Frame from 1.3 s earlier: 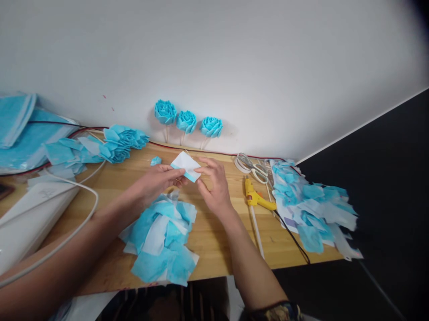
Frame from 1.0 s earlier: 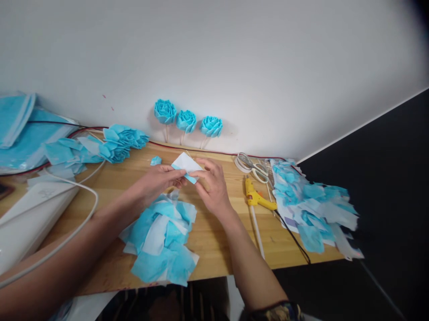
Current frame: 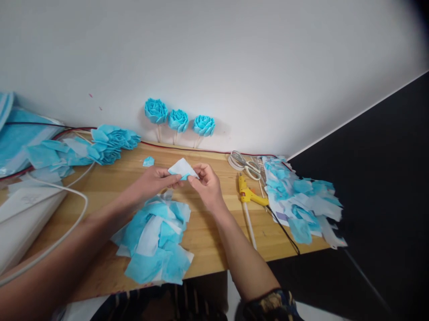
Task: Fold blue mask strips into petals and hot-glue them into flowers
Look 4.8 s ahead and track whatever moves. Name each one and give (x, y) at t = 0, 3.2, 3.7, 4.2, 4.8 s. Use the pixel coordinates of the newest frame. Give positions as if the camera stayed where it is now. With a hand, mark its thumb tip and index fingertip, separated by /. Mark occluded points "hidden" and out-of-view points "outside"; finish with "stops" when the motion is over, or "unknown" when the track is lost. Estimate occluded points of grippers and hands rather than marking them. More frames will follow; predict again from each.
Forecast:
blue and white mask piece: (182, 169) (195, 164) (192, 165) (189, 168) (182, 169)
right hand: (188, 177)/(191, 168) (197, 169)/(198, 172) (195, 170)/(196, 176) (192, 172)/(192, 177) (193, 170)/(189, 177)

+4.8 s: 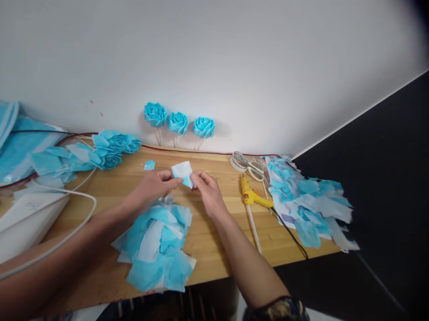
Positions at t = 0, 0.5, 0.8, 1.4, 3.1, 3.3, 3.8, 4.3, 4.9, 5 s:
blue and white mask piece: (182, 172) (179, 172) (177, 173) (179, 176) (185, 182) (188, 185) (177, 175) (175, 169) stops
yellow hot glue gun: (249, 194) (249, 194) (249, 194) (249, 194) (249, 194) (249, 194) (249, 194) (248, 193) (255, 186) (260, 181)
left hand: (184, 179)/(172, 188) (181, 179)/(171, 187) (179, 180)/(173, 188) (179, 182)/(176, 188) (180, 191)/(174, 197) (181, 193)/(174, 200) (178, 181)/(169, 191) (176, 176)/(167, 186) stops
right hand: (193, 174)/(189, 180) (185, 181)/(185, 170) (185, 180)/(185, 172) (190, 175)/(186, 170) (179, 189)/(186, 162) (179, 189)/(181, 166) (213, 172)/(212, 157) (262, 201)/(250, 185) (256, 194)/(255, 175) (256, 185)/(253, 169)

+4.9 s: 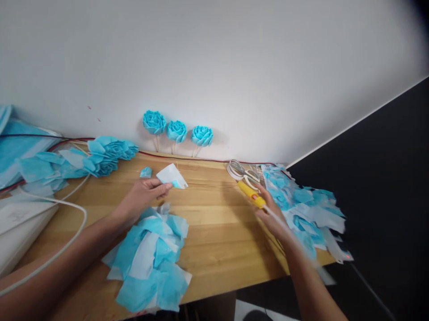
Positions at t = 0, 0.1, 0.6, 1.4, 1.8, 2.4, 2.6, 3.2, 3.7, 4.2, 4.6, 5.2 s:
blue and white mask piece: (172, 177) (173, 176) (167, 171) (169, 178) (168, 178) (167, 176) (167, 176) (166, 173) stops
yellow hot glue gun: (252, 195) (257, 190) (208, 175) (206, 180) (205, 180) (205, 180) (206, 180) (205, 182) (214, 175) (212, 178) (208, 176) (195, 187)
left hand: (175, 185)/(165, 196) (175, 185)/(165, 195) (170, 179)/(164, 193) (169, 186)/(165, 195) (169, 185)/(165, 194) (170, 184)/(167, 193) (171, 183)/(166, 193) (168, 180)/(164, 192) stops
right hand: (253, 203)/(252, 184) (253, 194)/(250, 178) (216, 174)/(198, 166) (208, 182)/(197, 171) (206, 181)/(196, 172) (205, 181)/(195, 172) (205, 181)/(196, 172) (202, 191)/(198, 170) (212, 183)/(205, 166) (212, 187)/(201, 171) (205, 186)/(202, 165) (204, 195)/(194, 173)

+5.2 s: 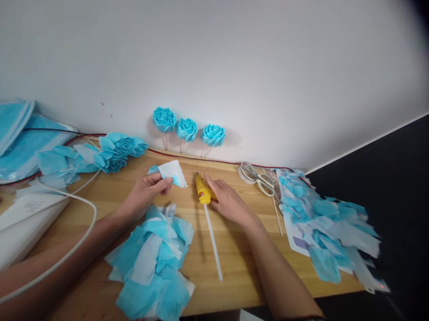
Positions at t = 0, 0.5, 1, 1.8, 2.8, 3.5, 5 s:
blue and white mask piece: (173, 173) (176, 176) (175, 175) (174, 179) (182, 179) (185, 186) (183, 189)
yellow hot glue gun: (203, 190) (198, 203) stops
left hand: (172, 180)/(166, 192) (176, 184)/(168, 195) (175, 183)/(167, 194) (178, 185)/(178, 185) (178, 186)/(172, 194) (179, 187)/(175, 196) (178, 186)/(173, 199)
right hand: (211, 199)/(202, 174) (192, 192)/(193, 160) (180, 188)/(184, 157) (186, 186)/(186, 159) (186, 183)/(188, 160) (183, 185)/(182, 168) (185, 187)/(180, 175)

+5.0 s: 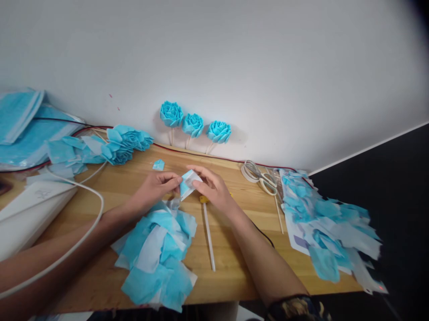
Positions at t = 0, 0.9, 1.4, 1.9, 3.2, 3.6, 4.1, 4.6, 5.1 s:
blue and white mask piece: (188, 183) (184, 188) (187, 184) (189, 187) (187, 187) (182, 188) (181, 189) (183, 186) (190, 185)
right hand: (191, 182)/(186, 169) (191, 183)/(186, 184) (194, 180)/(186, 172) (193, 176)/(191, 181) (191, 178)/(190, 179) (190, 182)/(185, 184) (194, 182)/(183, 185) (188, 183)/(185, 170) (193, 184)/(192, 170)

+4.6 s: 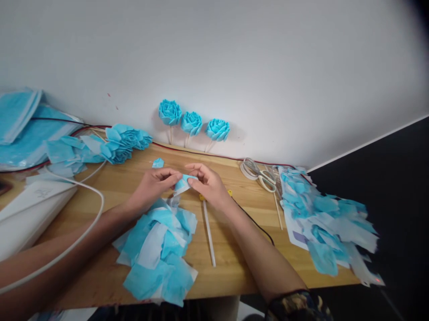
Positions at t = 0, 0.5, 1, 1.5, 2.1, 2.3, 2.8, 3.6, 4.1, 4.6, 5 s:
blue and white mask piece: (183, 184) (190, 183) (187, 186) (191, 184) (184, 178) (184, 174) (185, 175) (189, 179) stops
yellow hot glue gun: (204, 194) (204, 194) (204, 194) (204, 194) (204, 194) (206, 188) (240, 178) (229, 187) stops
right hand: (187, 181)/(185, 168) (193, 181)/(191, 168) (190, 185)/(187, 172) (193, 187)/(191, 168) (218, 189)/(209, 170) (218, 196)/(204, 177) (235, 180)/(229, 164) (219, 192)/(216, 169) (217, 194)/(214, 170) (215, 194)/(213, 170) (218, 192)/(215, 169)

